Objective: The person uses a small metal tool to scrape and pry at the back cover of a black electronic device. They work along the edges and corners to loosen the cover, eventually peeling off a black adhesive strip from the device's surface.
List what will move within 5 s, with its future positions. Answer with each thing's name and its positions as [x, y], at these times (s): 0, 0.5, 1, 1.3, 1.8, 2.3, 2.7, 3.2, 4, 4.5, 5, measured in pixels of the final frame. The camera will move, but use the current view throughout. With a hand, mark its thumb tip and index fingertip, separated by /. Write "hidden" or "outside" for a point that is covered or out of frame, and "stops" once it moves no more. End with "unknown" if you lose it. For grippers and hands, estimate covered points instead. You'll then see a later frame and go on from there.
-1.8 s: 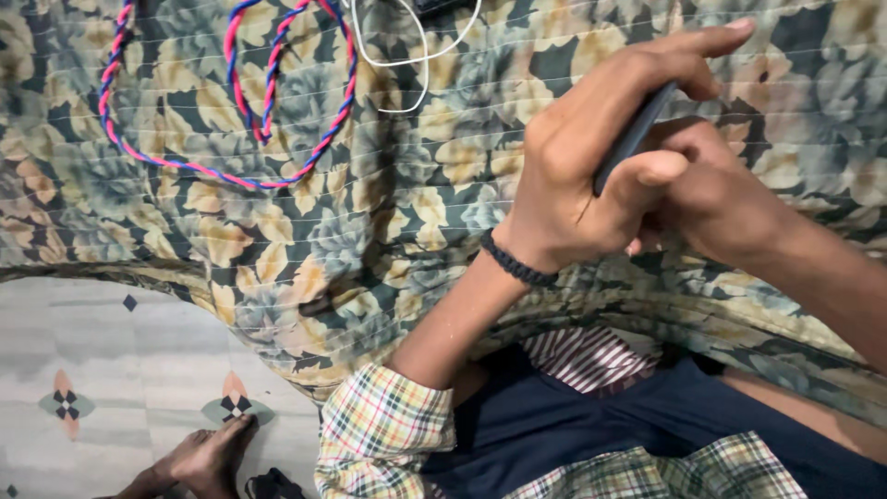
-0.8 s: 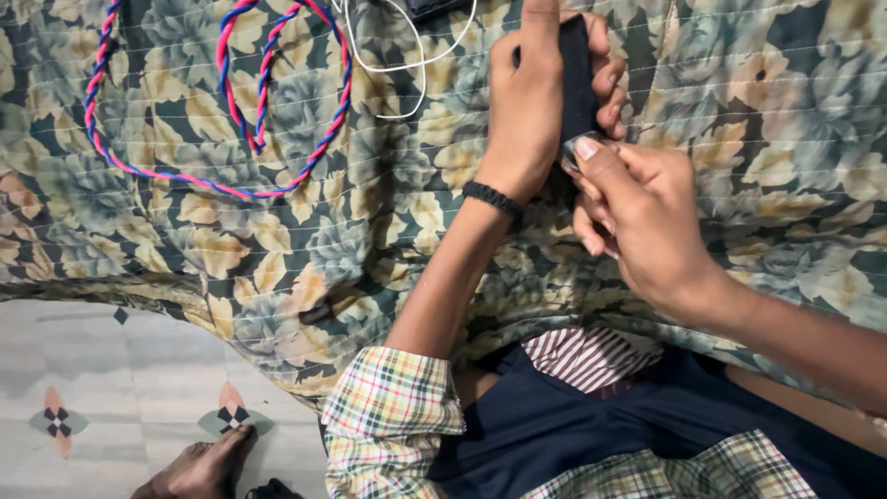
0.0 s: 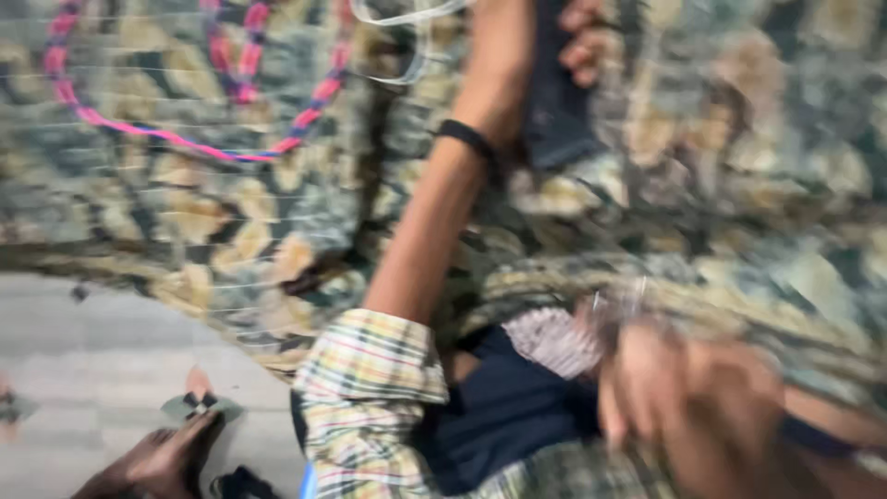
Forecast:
black phone back cover: [554, 83] [599, 104] [657, 15] stops
black adhesive patch: [619, 308] [681, 221] [714, 132] [735, 105] [738, 142] [712, 97] [738, 142] [740, 150] [723, 128] [719, 130] [716, 114]
left hand: outside outside outside [708, 74]/[699, 51] [698, 144]/[705, 133] [668, 121]/[675, 100] [698, 159]/[731, 129] [699, 177]/[706, 139] [677, 140]/[683, 133] [668, 140]/[680, 140] [667, 141]/[677, 132]
right hand: [630, 258]/[618, 276] [697, 236]/[724, 233] [746, 132]/[753, 123] [762, 105]/[753, 98] [763, 152]/[729, 131] outside/[752, 101] [778, 139]/[759, 142] [781, 141]/[774, 142] [775, 142]/[782, 138] [765, 136]/[764, 137] [753, 147]/[763, 118]

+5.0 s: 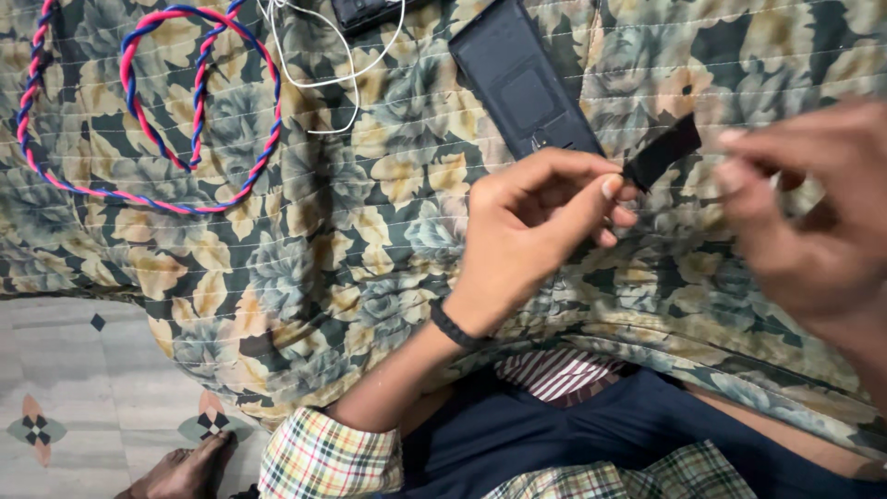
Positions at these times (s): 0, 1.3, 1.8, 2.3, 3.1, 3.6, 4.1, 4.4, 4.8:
black adhesive patch: [661, 152] [663, 170] [656, 193] [668, 183] [584, 115] [567, 132] [488, 49] [472, 44] [517, 68]
curled dark backing strip: hidden hidden hidden [694, 178] [743, 127] [715, 162] [701, 165] [714, 140] hidden
left hand: [606, 186]/[620, 170] [607, 194]/[626, 181] [627, 211]/[637, 198] [615, 190]/[632, 184] [525, 135]/[546, 134] [500, 135]/[532, 130] [435, 85]/[455, 77] [416, 76]/[437, 68] [462, 90]/[484, 84]
right hand: [714, 179]/[727, 142] [714, 175]/[708, 176] [674, 190]/[677, 184] [708, 169]/[706, 173] [755, 137]/[735, 134] [730, 153]/[729, 108] [743, 151]/[730, 133] [784, 147]/[767, 126] [813, 130]/[802, 99]

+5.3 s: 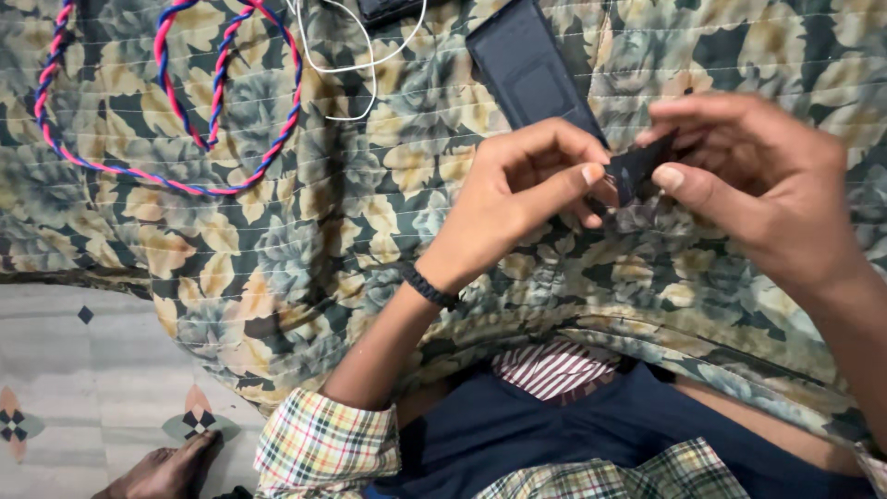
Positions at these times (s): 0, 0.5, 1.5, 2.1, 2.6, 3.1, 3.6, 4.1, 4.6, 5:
black phone back cover: [536, 83] [536, 83] [536, 83] [536, 83] [536, 83] [536, 83] [536, 83] [545, 94] [550, 101] [548, 114]
black adhesive patch: [638, 168] [650, 150] [537, 98] [536, 99] [543, 105] [532, 103] [536, 88] [530, 102] [536, 104] [552, 107]
left hand: [590, 168]/[605, 172] [580, 148]/[575, 161] [491, 100]/[484, 83] [507, 91]/[492, 80] [503, 106]/[499, 86] [500, 102]/[485, 98] [505, 96]/[493, 72] [497, 117]/[493, 66] [504, 122]/[480, 48] [536, 185]/[512, 29]
right hand: [670, 177]/[665, 127] [700, 141]/[693, 128] [555, 58]/[530, 64] [548, 68]/[534, 46] [553, 70]/[546, 58] [555, 77]/[545, 48] [584, 106]/[554, 102] [575, 119]/[548, 112] [576, 103]/[559, 105] [588, 109]/[584, 109]

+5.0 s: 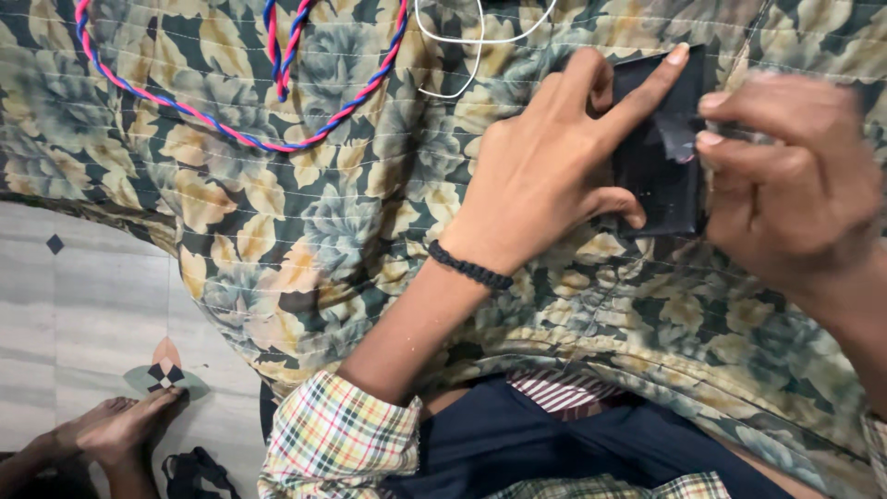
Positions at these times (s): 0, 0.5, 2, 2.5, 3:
black adhesive patch: [679, 136] [665, 145] [656, 138] [650, 146] [652, 150]
left hand: [629, 210]/[688, 47] [632, 219]/[672, 38] [630, 222]/[676, 45] stops
right hand: [715, 146]/[721, 145] [676, 181]/[670, 170] [688, 180]/[664, 171] [690, 175]/[664, 159] [685, 195]/[681, 159]

